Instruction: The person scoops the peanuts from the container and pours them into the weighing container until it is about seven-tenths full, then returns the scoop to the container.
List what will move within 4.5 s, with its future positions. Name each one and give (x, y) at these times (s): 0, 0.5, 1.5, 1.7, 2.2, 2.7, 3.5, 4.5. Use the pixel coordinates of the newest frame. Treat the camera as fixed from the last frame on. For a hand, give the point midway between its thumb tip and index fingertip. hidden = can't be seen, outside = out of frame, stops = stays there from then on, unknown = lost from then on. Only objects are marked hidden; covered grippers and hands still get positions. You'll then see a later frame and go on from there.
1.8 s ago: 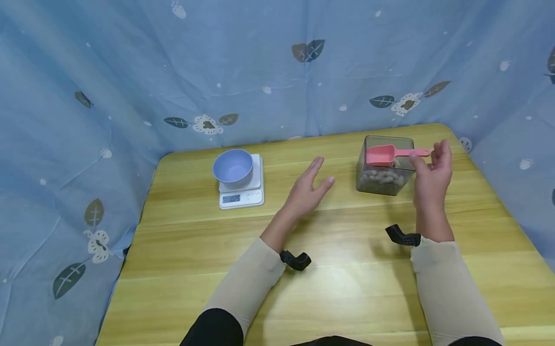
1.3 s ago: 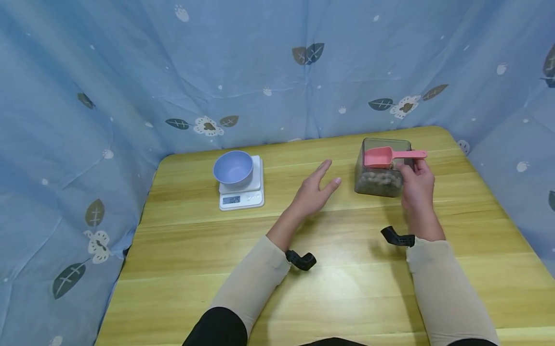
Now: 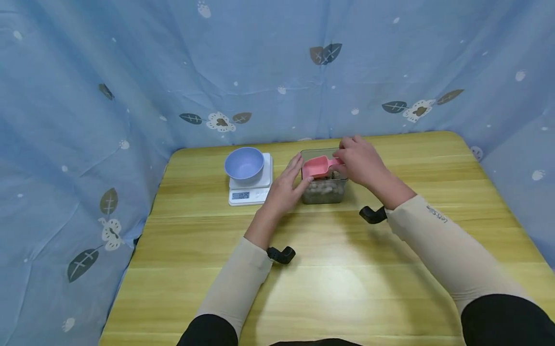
pink plastic scoop: (323, 165) (330, 159) (330, 169) (330, 172) (330, 169) (336, 164) (311, 146) (261, 155)
scoopful of peanuts: hidden hidden hidden hidden (318, 174) (321, 166) (299, 148) (246, 168)
right hand: (330, 167) (337, 161) (335, 174) (337, 177) (333, 174) (343, 163) (316, 145) (268, 155)

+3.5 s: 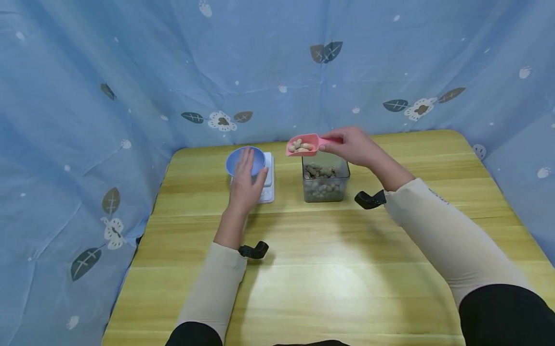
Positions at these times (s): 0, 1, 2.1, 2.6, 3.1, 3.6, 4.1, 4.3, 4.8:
pink plastic scoop: (311, 144) (263, 154) (333, 155) (326, 163) (322, 167) (334, 159) (337, 153) (332, 148) (292, 143)
scoopful of peanuts: (300, 146) (247, 167) stops
scoopful of peanuts: hidden hidden hidden hidden (314, 171) (317, 164) (323, 155) (317, 150) (279, 145)
left hand: (257, 158) (232, 167) (302, 164) stops
right hand: (317, 144) (269, 154) (340, 154) (330, 161) (324, 168) (339, 158) (344, 153) (338, 147) (298, 143)

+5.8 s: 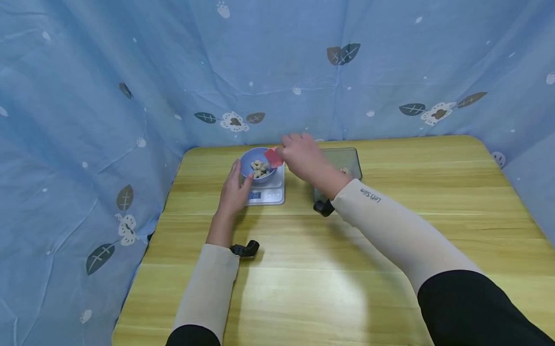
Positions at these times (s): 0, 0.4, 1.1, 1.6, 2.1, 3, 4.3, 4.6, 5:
pink plastic scoop: (275, 156) (288, 146) (347, 154) (342, 164) (337, 167) (340, 169) (338, 165) (343, 165) (346, 161)
left hand: (242, 166) (242, 165) (275, 154) (319, 166) stops
right hand: (279, 153) (291, 148) (353, 151) (347, 161) (344, 165) (348, 172) (342, 166) (346, 164) (353, 160)

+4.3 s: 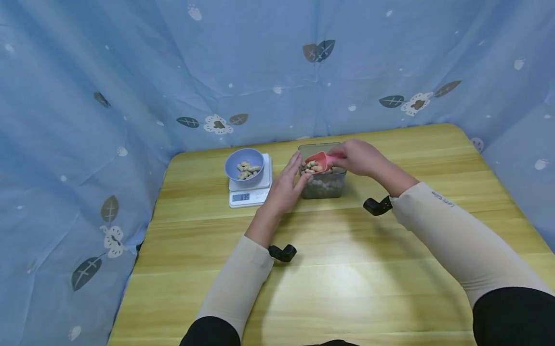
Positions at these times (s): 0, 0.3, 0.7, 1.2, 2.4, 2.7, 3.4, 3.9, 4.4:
pink plastic scoop: (322, 161) (326, 161) (328, 157) (336, 151) (282, 142) (267, 149) (260, 154) (278, 143) (317, 137)
scoopful of peanuts: (311, 167) (311, 165) (312, 161) (318, 153) (264, 144) (253, 153) (247, 170) hidden hidden
left hand: (304, 163) (304, 162) (304, 162) (304, 162) (227, 166) (226, 169) (226, 170) (227, 165) (258, 156)
right hand: (325, 162) (329, 160) (336, 156) (344, 151) (288, 140) (271, 148) (263, 153) (283, 143) (325, 136)

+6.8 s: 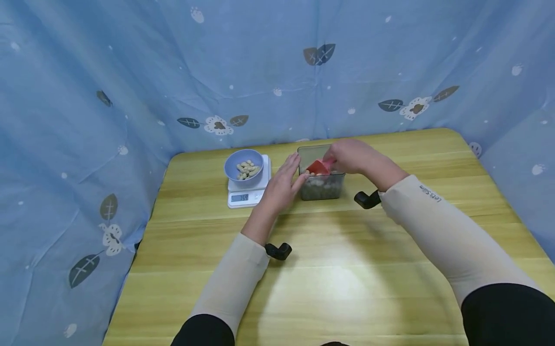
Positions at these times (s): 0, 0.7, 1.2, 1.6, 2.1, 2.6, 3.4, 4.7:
pink plastic scoop: (320, 167) (320, 168) (320, 162) (330, 159) (332, 153) (309, 143) (259, 157) (272, 144)
scoopful of peanuts: hidden (310, 172) (310, 166) (318, 160) (321, 154) (298, 144) (250, 160) (245, 167)
left hand: (302, 163) (303, 164) (303, 165) (303, 165) (300, 163) (262, 161) (226, 168) (226, 165)
right hand: (326, 172) (324, 170) (320, 164) (334, 158) (337, 152) (314, 142) (262, 157) (274, 146)

